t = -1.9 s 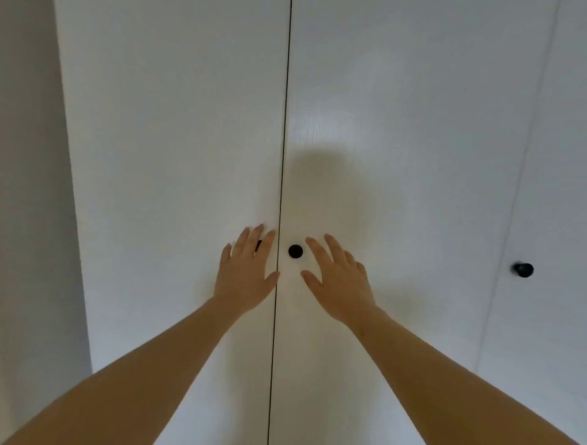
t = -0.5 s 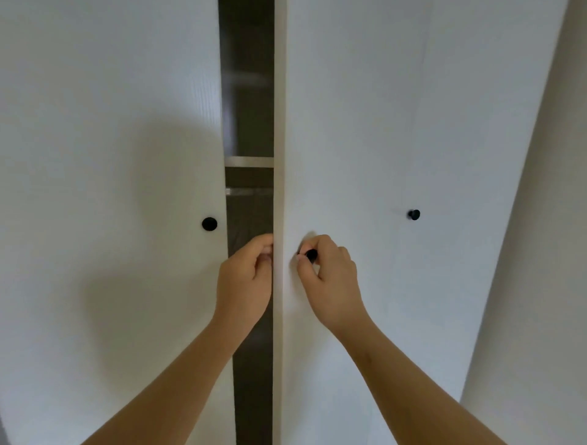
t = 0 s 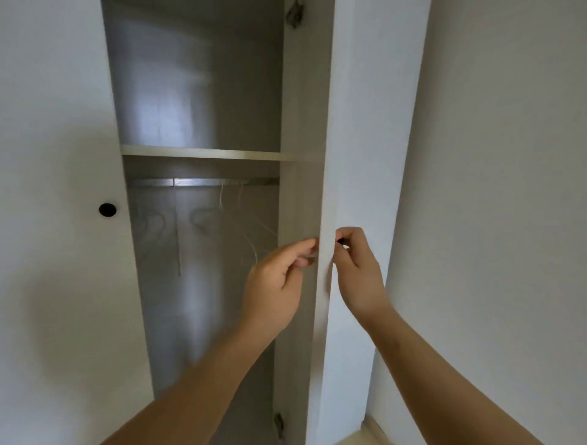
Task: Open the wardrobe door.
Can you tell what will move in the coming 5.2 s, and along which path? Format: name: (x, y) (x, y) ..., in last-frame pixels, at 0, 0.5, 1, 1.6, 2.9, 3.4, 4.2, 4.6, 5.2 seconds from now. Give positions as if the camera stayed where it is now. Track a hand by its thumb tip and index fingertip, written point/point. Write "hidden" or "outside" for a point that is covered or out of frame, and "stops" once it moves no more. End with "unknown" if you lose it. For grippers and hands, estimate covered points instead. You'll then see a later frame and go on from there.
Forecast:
white wardrobe door with black knob: (310, 220) (346, 219) (356, 213) stops
white wardrobe door with black knob: (60, 220) (60, 220) (60, 220) (60, 220) outside hidden hidden hidden hidden
left hand: (300, 259)/(322, 237) (393, 273)/(405, 249) (299, 261)/(307, 244) (104, 242)/(109, 226) outside outside unknown
right hand: (333, 238)/(324, 237) (431, 248)/(412, 243) (342, 245)/(339, 230) (156, 246)/(157, 234) (49, 314)/(46, 298) outside unknown

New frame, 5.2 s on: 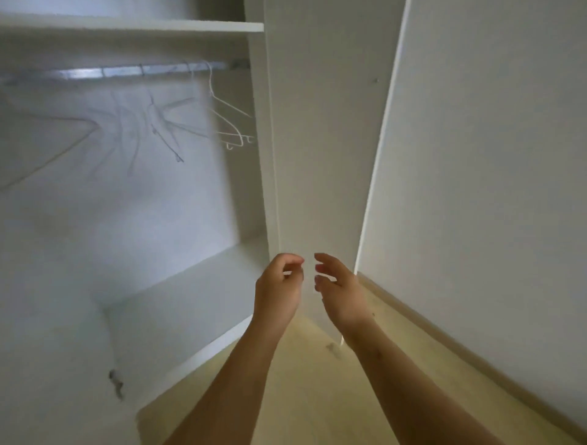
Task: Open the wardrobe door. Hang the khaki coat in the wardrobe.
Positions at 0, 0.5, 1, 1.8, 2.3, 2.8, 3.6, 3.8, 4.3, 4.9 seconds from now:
left hand: (296, 262)/(307, 257) outside unknown
right hand: (319, 276)/(311, 252) outside unknown

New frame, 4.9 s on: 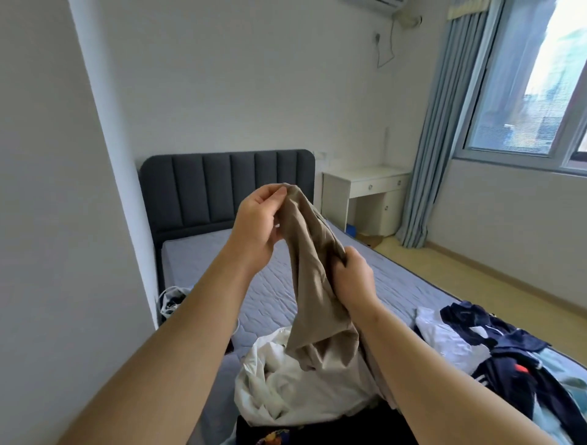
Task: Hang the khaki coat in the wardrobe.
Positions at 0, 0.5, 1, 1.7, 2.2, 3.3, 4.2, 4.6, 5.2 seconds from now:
khaki coat: (319, 294) (302, 292) (276, 272) (253, 250) (244, 265) (254, 279) (138, 316) (102, 385) outside
left hand: (284, 189)/(297, 189) (292, 245)/(295, 239) (245, 150)/(256, 148) (225, 154)/(229, 159) (218, 205)/(223, 191) (240, 233)/(222, 190) (22, 197)/(35, 194) outside/(15, 283) outside
right hand: (337, 254)/(329, 259) (319, 181)/(308, 178) (253, 276)/(261, 254) (270, 153)/(262, 141) (239, 174)/(227, 177) (222, 164)/(216, 169) (112, 277)/(99, 294) unknown

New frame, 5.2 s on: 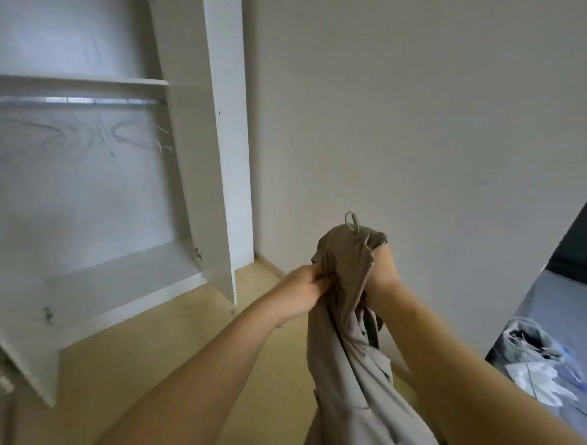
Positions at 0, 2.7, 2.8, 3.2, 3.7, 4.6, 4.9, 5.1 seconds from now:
khaki coat: (350, 339) hidden (13, 178) (2, 159) outside (4, 158) stops
white wire hanger: hidden outside outside outside outside (18, 138) (39, 133) (49, 135)
pink wire hanger: (32, 136) (32, 136) (32, 136) (32, 136) (32, 136) (23, 137) (44, 132) (54, 132)

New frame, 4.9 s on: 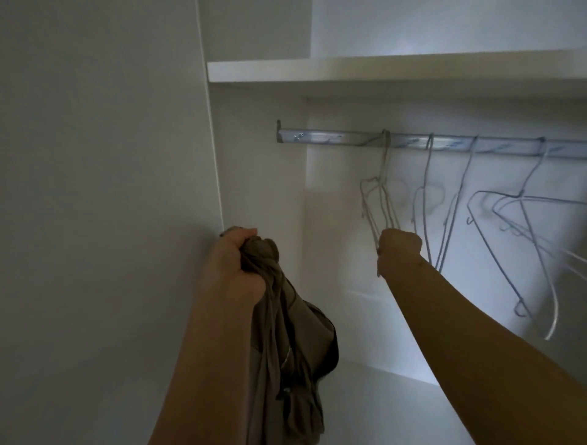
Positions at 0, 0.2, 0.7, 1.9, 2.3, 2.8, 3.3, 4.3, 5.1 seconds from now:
khaki coat: (286, 344) (287, 348) (287, 343) outside outside outside outside outside outside
white wire hanger: (376, 211) (392, 217) (349, 208) outside outside outside (393, 432) (309, 338) (327, 430)
pink wire hanger: (386, 211) (404, 216) (388, 222) stops
left hand: (260, 231)/(245, 242) (265, 227)/(251, 239) (264, 233)/(244, 243) (224, 382)/(221, 384) (244, 427)/(245, 407) outside (299, 432)/(315, 403) (181, 390)/(205, 361) (219, 422)/(241, 416)
right hand: (373, 241)/(377, 241) (392, 237)/(389, 237) (338, 240)/(354, 253) outside outside outside outside/(455, 433) outside outside

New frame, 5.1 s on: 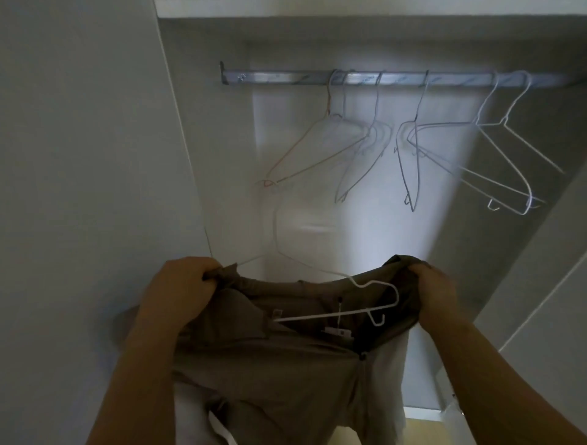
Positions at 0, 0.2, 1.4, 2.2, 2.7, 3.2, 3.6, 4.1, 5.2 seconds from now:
khaki coat: (284, 362) (286, 362) (289, 357) (304, 363) (320, 351) (323, 323) (269, 268) (238, 188) (241, 185)
white wire hanger: (284, 286) (286, 288) (299, 281) (333, 275) (343, 280) (333, 268) (265, 205) (242, 120) (237, 111)
left hand: (207, 270)/(222, 268) (210, 271)/(225, 265) (247, 228)/(255, 212) (295, 248)/(288, 261) (297, 240)/(285, 244) (240, 246)/(256, 226) (208, 219)/(219, 206) (210, 137)/(216, 126) (219, 153)/(222, 144)
right hand: (404, 267)/(401, 266) (401, 259)/(394, 258) (318, 290)/(306, 289) (344, 274)/(348, 291) (347, 266)/(350, 284) (336, 271)/(337, 275) (266, 226)/(250, 215) (241, 140)/(230, 130) (241, 127)/(239, 120)

